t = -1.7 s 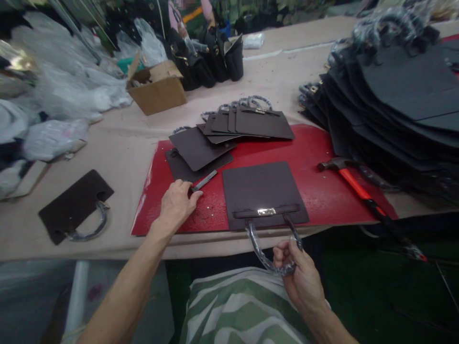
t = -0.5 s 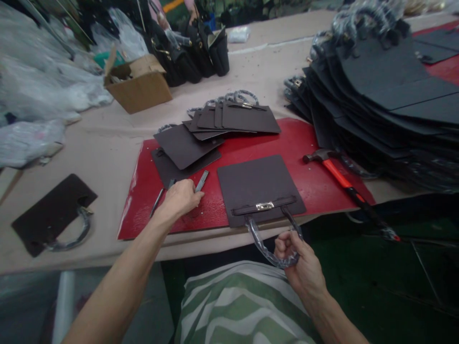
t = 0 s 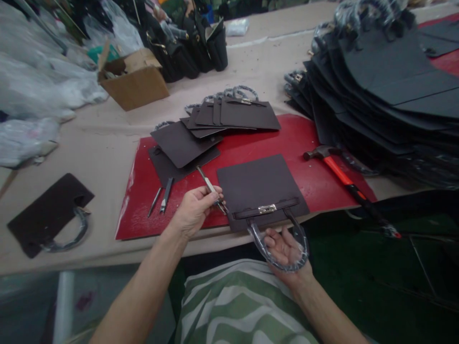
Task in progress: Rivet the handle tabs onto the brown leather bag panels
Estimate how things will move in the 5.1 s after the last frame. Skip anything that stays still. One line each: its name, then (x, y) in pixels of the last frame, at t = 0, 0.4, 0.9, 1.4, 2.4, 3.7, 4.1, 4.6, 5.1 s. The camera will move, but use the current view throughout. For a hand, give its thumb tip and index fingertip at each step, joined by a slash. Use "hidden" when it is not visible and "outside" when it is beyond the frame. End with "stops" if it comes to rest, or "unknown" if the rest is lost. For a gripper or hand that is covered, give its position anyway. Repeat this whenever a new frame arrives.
brown leather bag panel with wrapped handle: (261, 192) (264, 193) (268, 198) (265, 200) (267, 195) (267, 178) (261, 184) stops
claw hammer with orange and black handle: (344, 179) (344, 179) (344, 179) (344, 179) (344, 179) (344, 179) (344, 179) (348, 178) (389, 162)
silver two-pronged punch: (211, 187) (218, 193) (220, 196) (215, 202) (218, 228) (224, 193) (231, 200) (236, 199) (238, 196)
left hand: (221, 193)/(219, 190) (229, 202)/(230, 199) (234, 204)/(235, 201) (230, 209)/(230, 205) (231, 227)/(234, 221) (231, 198)/(235, 196) (237, 203)/(240, 200) (239, 204)/(243, 201) (238, 204)/(244, 201)
right hand: (282, 228)/(268, 232) (249, 225)/(238, 228) (245, 229)/(241, 241) (250, 234)/(246, 247) (246, 233)/(247, 250) (242, 207)/(238, 218) (275, 228)/(273, 237) (344, 184)/(348, 186) (344, 174)/(340, 189)

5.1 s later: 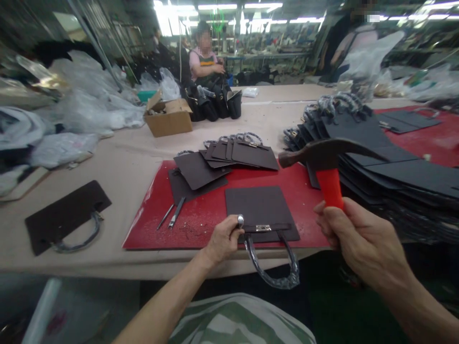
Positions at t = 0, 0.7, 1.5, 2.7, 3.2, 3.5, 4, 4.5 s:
brown leather bag panel with wrapped handle: (260, 215) (260, 215) (260, 217) (249, 225) (248, 219) (249, 220) (247, 223) (242, 220)
claw hammer with orange and black handle: (334, 205) (309, 221) (324, 219) stops
silver two-pronged punch: (240, 222) (240, 222) (224, 222) (252, 216) (252, 230) (254, 235) (253, 241) (256, 221)
left hand: (240, 229)/(245, 227) (240, 229)/(246, 225) (234, 227)/(236, 226) (264, 228)/(265, 225) (264, 240)/(269, 233) (265, 243)/(270, 236) (264, 246)/(269, 240) (262, 230)/(267, 229)
right hand: (316, 211)/(317, 223) (305, 227)/(314, 242) (284, 255)/(282, 260) (272, 255)/(269, 266) (270, 252)/(267, 260) (271, 251)/(268, 258) (270, 254)/(268, 263) (264, 244)/(264, 249)

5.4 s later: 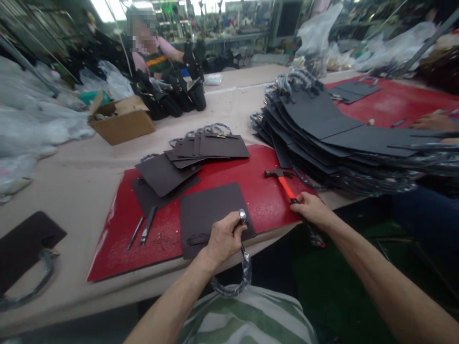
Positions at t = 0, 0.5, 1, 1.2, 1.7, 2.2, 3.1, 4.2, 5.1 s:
claw hammer with orange and black handle: (293, 197) (319, 233) (321, 221) (292, 209) (280, 204) stops
silver two-pronged punch: (242, 218) (244, 218) (246, 217) (245, 217) (238, 216) (170, 206) (159, 222) stops
black flat chisel punch: (148, 225) (148, 225) (148, 225) (148, 225) (148, 225) (148, 225) (148, 225) (148, 225) (143, 213)
left hand: (242, 226)/(247, 224) (241, 226)/(246, 223) (242, 226)/(246, 225) (242, 226)/(245, 224) (240, 223)/(244, 221) (177, 217)/(171, 225) (185, 251)/(196, 251) (116, 230)/(118, 230) (140, 221)/(135, 229)
right hand: (291, 206)/(294, 204) (312, 234)/(325, 245) (310, 228)/(322, 240) (290, 210)/(298, 224) (244, 237)/(244, 224) (248, 237)/(245, 228) (247, 231)/(244, 237) (233, 232)/(227, 211) (236, 238)/(230, 214)

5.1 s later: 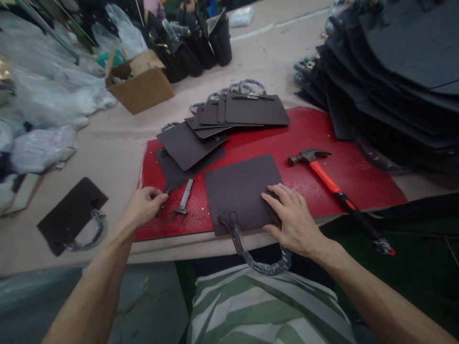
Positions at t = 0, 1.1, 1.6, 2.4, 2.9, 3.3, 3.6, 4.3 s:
brown leather bag panel with wrapped handle: (245, 193) (245, 193) (245, 193) (245, 193) (251, 203) stops
black flat chisel punch: (169, 187) (232, 208) (236, 212) (234, 216) (232, 209) (232, 205) (230, 205) (233, 210)
left hand: (167, 195)/(163, 201) (238, 211)/(237, 205) (240, 214)/(243, 208) (240, 219)/(243, 214) (240, 213)/(238, 208) (242, 209)/(237, 203) (240, 207)/(233, 202) (241, 213)/(234, 207)
right hand: (269, 223)/(263, 196) (266, 221)/(263, 197) (267, 222)/(263, 196) (311, 233)/(312, 224) (260, 234)/(252, 241) (254, 232)/(249, 234) (255, 233)/(252, 230) (253, 235)/(251, 238)

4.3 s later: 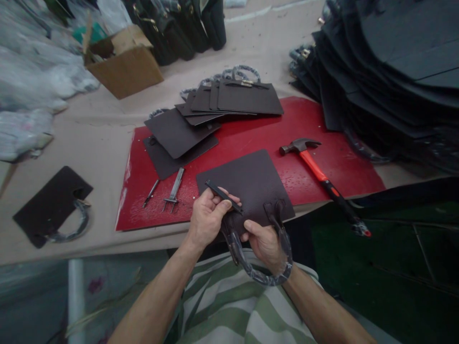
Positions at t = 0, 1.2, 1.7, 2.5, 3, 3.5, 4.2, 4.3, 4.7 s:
brown leather bag panel with wrapped handle: (244, 191) hidden (245, 191) (242, 181) stops
claw hammer with orange and black handle: (321, 177) (321, 177) (321, 177) (321, 177) (323, 179) (328, 181) (335, 216) (344, 214) (338, 187)
black flat chisel punch: (224, 197) (228, 201) (231, 199) (236, 184) (240, 187) (243, 186) (243, 188) (244, 190) (244, 187)
left hand: (232, 199)/(226, 194) (236, 205)/(233, 200) (239, 204)/(238, 199) (242, 192)/(245, 188) (243, 194)/(247, 190) stops

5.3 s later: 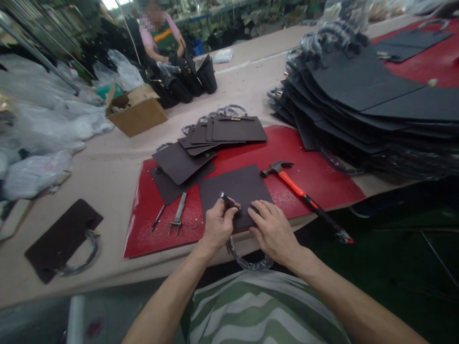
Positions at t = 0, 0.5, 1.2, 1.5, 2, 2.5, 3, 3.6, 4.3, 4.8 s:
claw hammer with orange and black handle: (300, 192) (300, 192) (297, 192) (299, 199) (305, 201) (300, 204) (293, 186) (286, 183) (290, 186) (290, 186)
black flat chisel punch: (229, 201) (225, 208) (233, 210) (234, 210) (233, 210) (235, 212) (220, 207) (140, 212) (143, 216) (146, 221)
thin metal hole punch: (158, 217) (158, 217) (158, 217) (158, 217) (158, 217) (158, 217) (158, 217) (158, 217) (178, 203) (231, 203)
left hand: (233, 208)/(235, 205) (230, 215)/(234, 211) (237, 216)/(239, 213) (238, 216)/(240, 213) (239, 217)/(242, 212) (239, 217)/(242, 213) (227, 209)/(226, 207) (141, 216)/(142, 219) (182, 199)/(177, 195) (236, 202)/(231, 203)
right hand: (255, 226)/(246, 212) (263, 224)/(250, 213) (289, 199)/(289, 190) (296, 202)/(298, 200) (293, 201)/(304, 214) (290, 211)/(303, 221) (287, 187)/(291, 184) (285, 187)/(289, 190) (286, 187)/(290, 184) (286, 187)/(290, 184)

